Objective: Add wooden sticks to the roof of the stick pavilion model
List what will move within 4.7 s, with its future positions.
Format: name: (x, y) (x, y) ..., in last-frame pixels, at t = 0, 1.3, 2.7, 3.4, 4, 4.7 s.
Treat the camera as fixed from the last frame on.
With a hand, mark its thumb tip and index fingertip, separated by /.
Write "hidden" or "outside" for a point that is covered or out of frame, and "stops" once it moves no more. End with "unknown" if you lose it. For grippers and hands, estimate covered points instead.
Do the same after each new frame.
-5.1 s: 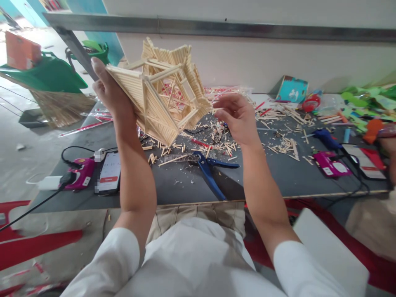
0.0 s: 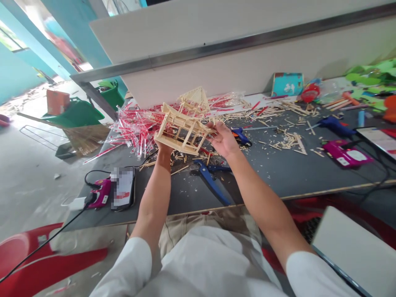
short wooden stick piece: hidden hidden (185, 147) (183, 149) (169, 146) hidden
left hand: (160, 123)/(167, 131) (168, 132)/(164, 130) (185, 149)/(183, 147) (183, 147)/(184, 148) (166, 142)/(167, 144) (168, 143)/(169, 144)
right hand: (217, 123)/(217, 125) (214, 125)/(217, 128) (191, 150)/(190, 143) (193, 145)/(191, 143) (194, 151)/(192, 149) (195, 145)/(195, 149)

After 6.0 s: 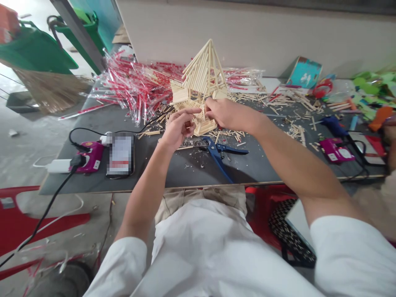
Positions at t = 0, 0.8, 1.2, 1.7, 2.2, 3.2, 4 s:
right hand: (207, 117)/(205, 115) (206, 126)/(204, 114) (206, 118)/(205, 119) (208, 108)/(205, 110) (213, 102)/(209, 100) (205, 109)/(204, 109) (228, 116)/(233, 128)

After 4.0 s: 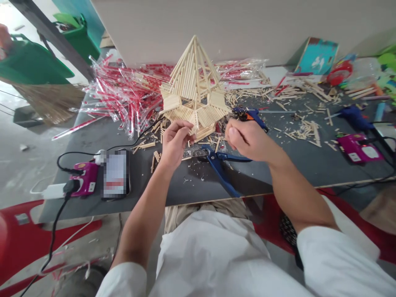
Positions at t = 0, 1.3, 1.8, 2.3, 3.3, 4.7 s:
blue hot glue gun with orange trigger: (256, 118) (256, 118) (253, 116) (269, 100) (236, 115) (237, 114)
short wooden stick piece: (192, 130) (212, 159) (216, 149) (213, 146) stops
left hand: (189, 128)/(189, 128) (214, 154)/(217, 157) (216, 148)/(213, 148) (213, 145)/(212, 145) stops
right hand: (225, 130)/(232, 142) (210, 115)/(210, 117) (248, 121)/(259, 119) (262, 110)/(264, 104) (231, 126)/(236, 116) (229, 127)/(237, 119)

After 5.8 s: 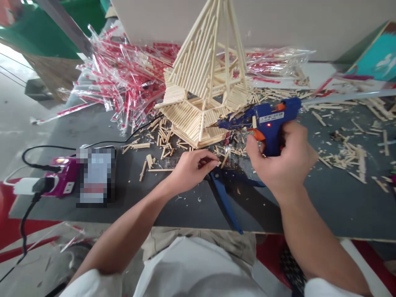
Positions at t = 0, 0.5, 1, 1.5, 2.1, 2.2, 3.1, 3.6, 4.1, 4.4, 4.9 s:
blue hot glue gun with orange trigger: (270, 121) (267, 118) (271, 119) (271, 121) (273, 122) (273, 122) (284, 145) (306, 160) stops
short wooden stick piece: (218, 163) (218, 164) (220, 163) (218, 163) (218, 163) (218, 163) (232, 213) (226, 183) (219, 172) (217, 166) (210, 159)
left hand: (217, 162)/(219, 163) (217, 163)/(219, 164) (217, 162)/(219, 163) (217, 162)/(218, 164) (216, 162)/(218, 163) (216, 162)/(218, 163) (231, 217)/(232, 207) (223, 190)/(223, 181) (221, 177)/(218, 166) (216, 165)/(222, 162) (214, 161)/(207, 149)
right hand: (247, 140)/(271, 126) (250, 139)/(263, 125) (255, 139)/(267, 126) (254, 141)/(266, 128) (259, 142)/(270, 128) (260, 142)/(270, 128) (260, 161)/(287, 150) (289, 172)/(289, 161) (227, 181)/(225, 174) (222, 177)/(220, 172) (212, 167)/(210, 163)

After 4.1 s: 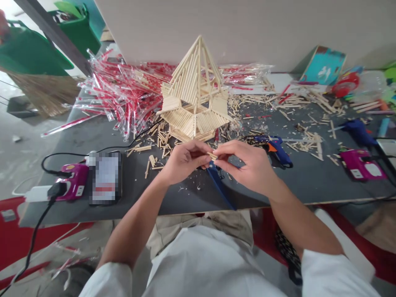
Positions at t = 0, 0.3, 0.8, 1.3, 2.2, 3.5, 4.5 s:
short wooden stick piece: (212, 156) (210, 152) (204, 147) (202, 140) (198, 131) (197, 134) (199, 134)
left hand: (214, 159)/(211, 153) (209, 150)/(213, 150) (208, 148)/(202, 141) (205, 143)/(198, 140) (196, 141)/(191, 133) stops
right hand: (218, 162)/(216, 156) (214, 159)/(212, 156) (207, 153)/(205, 151) (205, 144)/(200, 140) (202, 134)/(197, 128) (202, 128)/(200, 130) (204, 134)/(200, 135)

